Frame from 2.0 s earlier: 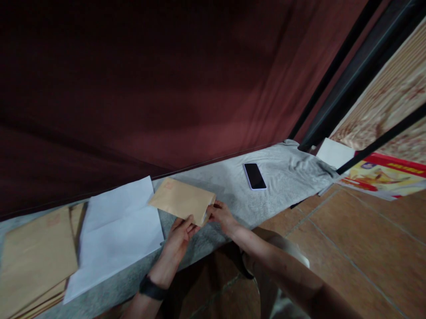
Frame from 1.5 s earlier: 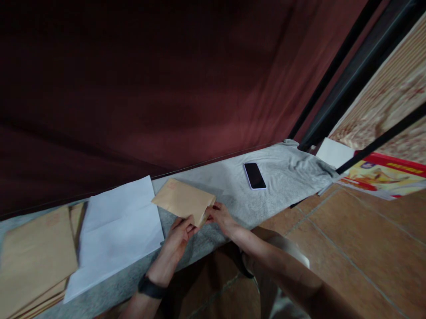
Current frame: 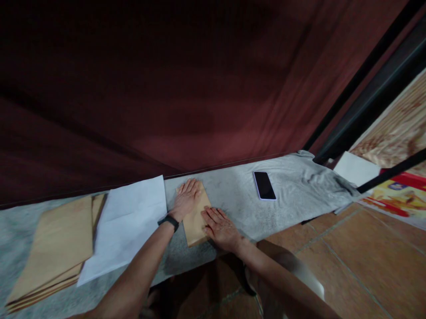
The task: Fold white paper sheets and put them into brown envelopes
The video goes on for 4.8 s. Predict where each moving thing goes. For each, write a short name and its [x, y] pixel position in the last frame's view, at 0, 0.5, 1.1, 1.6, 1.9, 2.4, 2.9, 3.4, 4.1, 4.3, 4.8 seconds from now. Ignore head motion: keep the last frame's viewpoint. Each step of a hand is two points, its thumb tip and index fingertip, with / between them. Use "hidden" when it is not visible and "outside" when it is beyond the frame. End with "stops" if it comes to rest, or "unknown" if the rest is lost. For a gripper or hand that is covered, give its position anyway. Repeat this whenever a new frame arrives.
brown envelope: [196, 213] [196, 211] [196, 207] [198, 207] [197, 208] [197, 210] [197, 208] [203, 198] [198, 209] stops
left hand: [199, 193]/[199, 183] [204, 211]/[207, 199] [203, 238]/[208, 223] [197, 237]/[203, 220] [194, 239]/[201, 221] [185, 243]/[188, 226] [196, 233]/[184, 220] [204, 220]/[195, 211] [194, 232]/[186, 215] [189, 226]/[188, 215] [203, 194]/[204, 185]
right hand: [204, 229]/[202, 214] [209, 231]/[204, 215] [215, 230]/[206, 222] [201, 260]/[198, 238] [210, 253]/[208, 231] [213, 249]/[212, 229] [210, 242]/[208, 227] [213, 214]/[213, 222] [208, 240]/[205, 222] [208, 244]/[205, 223] [207, 244]/[206, 222]

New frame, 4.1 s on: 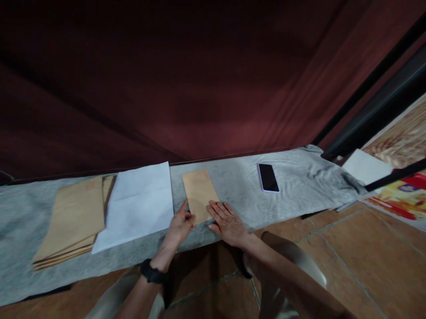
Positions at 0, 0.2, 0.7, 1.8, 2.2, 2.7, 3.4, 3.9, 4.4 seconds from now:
left hand: [196, 216]/[189, 200] [192, 210]/[191, 200] [206, 182]/[208, 174] [216, 228]/[222, 212] [215, 234]/[219, 217] [202, 231]/[204, 213] [201, 187]/[198, 177] unknown
right hand: [209, 224]/[207, 208] [209, 228]/[207, 208] [208, 228]/[208, 207] [224, 207]/[216, 204] [210, 221]/[206, 206] [214, 221]/[213, 204] [213, 220]/[214, 203] [219, 205]/[216, 198] [219, 201]/[218, 200]

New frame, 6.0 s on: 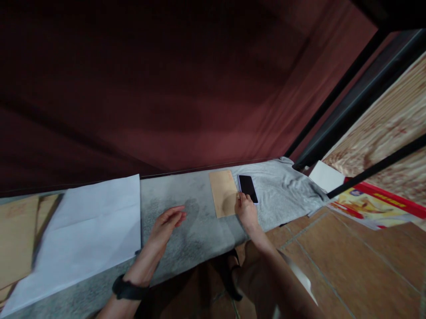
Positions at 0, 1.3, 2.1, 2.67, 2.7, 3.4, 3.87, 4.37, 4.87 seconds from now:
white paper sheet: [90, 234] [77, 236] [171, 225] [173, 220] [173, 220] [176, 220] [176, 222] [180, 218] [179, 219]
left hand: [184, 212]/[184, 209] [126, 252]/[138, 247] [160, 229]/[158, 216] [182, 231]/[183, 214] [181, 232]/[183, 214] [176, 219]/[176, 203] [169, 201]/[165, 190] [164, 273]/[178, 244] [151, 276]/[171, 248]
right hand: [241, 199]/[239, 195] [169, 224]/[161, 222] [200, 209]/[198, 197] [189, 218]/[184, 207] [187, 222]/[182, 210] [189, 216]/[188, 202] [186, 207]/[188, 194] [201, 211]/[195, 201] [209, 219]/[198, 208]

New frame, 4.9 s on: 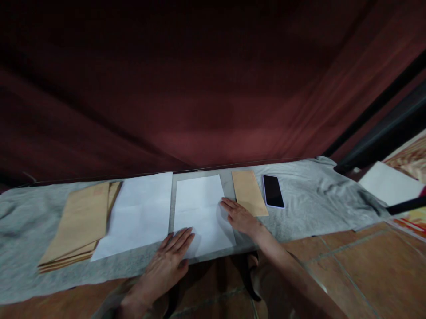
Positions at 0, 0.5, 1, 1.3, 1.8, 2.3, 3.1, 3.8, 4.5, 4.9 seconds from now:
white paper sheet: [202, 213] [201, 215] [199, 213] [197, 202] stops
left hand: [179, 257]/[196, 237] [181, 248]/[188, 240] unknown
right hand: [230, 216]/[220, 204] [239, 233]/[221, 219] [225, 218]/[230, 228] [223, 206]/[222, 212] [223, 202]/[223, 204] [223, 202]/[224, 201] [202, 204]/[199, 194] [210, 203]/[214, 191] [199, 202]/[199, 191] [200, 202]/[202, 192]

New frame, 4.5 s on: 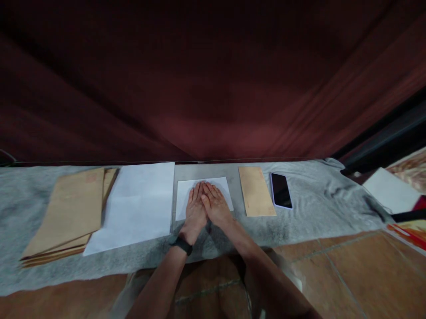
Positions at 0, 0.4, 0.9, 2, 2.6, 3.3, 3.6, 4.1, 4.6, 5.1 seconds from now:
white paper sheet: [204, 197] [203, 196] [204, 197] [204, 197] [204, 196] [207, 186] [216, 180] [203, 212] [203, 216] [203, 209]
left hand: [206, 201]/[206, 186] [199, 199]/[197, 186] [196, 202]/[190, 188] [199, 199]/[196, 186] unknown
right hand: [204, 197]/[204, 185] [205, 197]/[206, 186] [216, 198]/[222, 185] [215, 199]/[216, 185] [229, 196]/[229, 188] unknown

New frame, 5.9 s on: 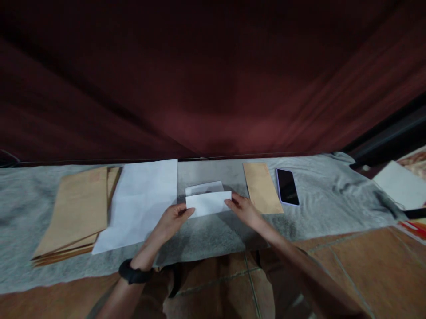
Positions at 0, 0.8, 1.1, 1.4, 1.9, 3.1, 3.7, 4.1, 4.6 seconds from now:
left hand: [196, 210]/[195, 216] [191, 202]/[189, 208] [191, 203]/[189, 206] [191, 203]/[188, 205] [190, 201]/[187, 201] [214, 201]/[205, 187] [205, 202]/[196, 188] [203, 202]/[198, 188] [199, 202]/[191, 190]
right hand: [227, 201]/[225, 203] [224, 194]/[226, 197] [224, 194]/[226, 197] [224, 194]/[226, 196] [224, 192]/[226, 190] [211, 205]/[206, 191] [226, 198]/[224, 185] [209, 209]/[205, 196] [221, 198]/[220, 185]

